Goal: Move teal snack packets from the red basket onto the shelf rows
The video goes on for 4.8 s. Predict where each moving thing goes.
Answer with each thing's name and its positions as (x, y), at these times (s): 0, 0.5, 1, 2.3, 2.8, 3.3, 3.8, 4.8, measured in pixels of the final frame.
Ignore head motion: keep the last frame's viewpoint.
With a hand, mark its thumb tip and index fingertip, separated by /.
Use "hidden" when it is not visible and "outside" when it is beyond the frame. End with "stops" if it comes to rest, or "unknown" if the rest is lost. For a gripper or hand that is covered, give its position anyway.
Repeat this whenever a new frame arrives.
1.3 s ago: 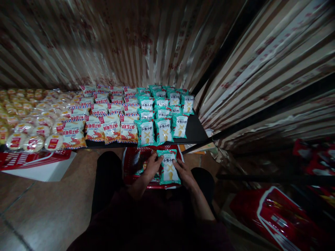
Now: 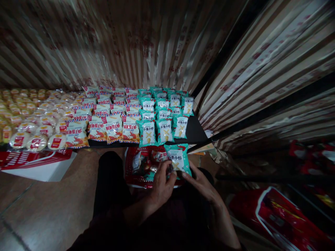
teal snack packet: (177, 160) (167, 166) (164, 167) (169, 167) (177, 164) (190, 159) (201, 146) (208, 127)
left hand: (173, 172)/(174, 163) (174, 169)/(168, 162) (167, 168)/(166, 164) (167, 168)/(166, 162) (173, 175)/(173, 164) (182, 174)/(185, 159) (194, 164)/(196, 147) (204, 144)/(202, 131)
right hand: (182, 172)/(180, 157) (179, 172)/(173, 162) (176, 171)/(172, 163) (170, 176)/(170, 163) (179, 173)/(177, 163) (194, 167)/(191, 159) unknown

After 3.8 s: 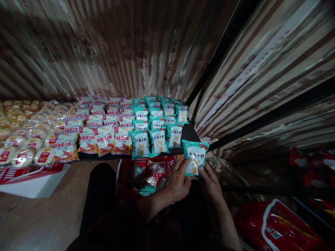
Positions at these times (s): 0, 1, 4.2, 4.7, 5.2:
teal snack packet: (195, 158) (202, 137) (186, 118) stops
left hand: (188, 178)/(190, 159) (198, 155)/(196, 141) (195, 132)/(193, 121) (197, 135)/(195, 122) (202, 150)/(197, 137)

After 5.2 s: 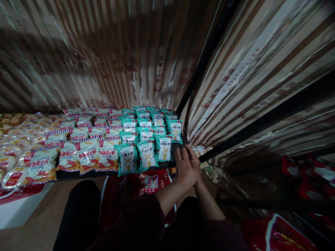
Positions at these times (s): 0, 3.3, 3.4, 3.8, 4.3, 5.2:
teal snack packet: hidden (139, 200) (140, 200) (141, 205) (142, 206) (153, 205)
left hand: (192, 163)/(186, 148) (135, 184)/(135, 186) (136, 185)/(135, 186) (141, 195)/(141, 192) (143, 197)/(143, 195) (153, 196)/(154, 191)
right hand: (188, 156)/(186, 146) (142, 199)/(141, 195) (143, 198)/(141, 195) (147, 195)/(144, 194) unknown

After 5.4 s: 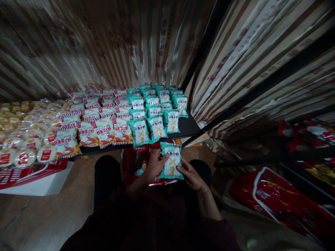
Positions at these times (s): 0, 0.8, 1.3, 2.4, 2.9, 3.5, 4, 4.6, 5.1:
teal snack packet: (171, 161) (178, 157) (176, 162) (168, 165) (169, 161) (170, 157) (172, 156) (182, 152) (186, 152)
left hand: (170, 155)/(168, 151) (173, 165)/(173, 157) (174, 162)/(170, 157) (170, 163)/(170, 159) (171, 159)/(170, 156) (169, 157)/(172, 152) (176, 156)/(173, 149) (179, 158)/(175, 148) (185, 161)/(179, 149)
right hand: (177, 166)/(173, 154) (184, 164)/(183, 151) (184, 166)/(179, 154) (180, 164)/(174, 158) (181, 163)/(177, 158) (182, 163)/(180, 154) (183, 161)/(180, 153) (181, 165)/(183, 151) (194, 160)/(191, 150)

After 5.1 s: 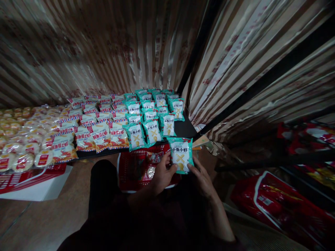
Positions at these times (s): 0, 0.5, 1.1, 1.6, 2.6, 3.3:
teal snack packet: (181, 155) (186, 147) (191, 136) (190, 125) (184, 118) (183, 117)
left hand: (179, 165)/(174, 152) (180, 157)/(177, 143) (184, 146)/(180, 134) (187, 137)/(183, 125) (190, 132)/(183, 122) (191, 131)/(182, 121)
right hand: (188, 164)/(187, 153) (189, 156)/(188, 148) (193, 141)/(195, 134) (193, 130)/(194, 124) (188, 122)/(187, 117) (187, 121)/(188, 114)

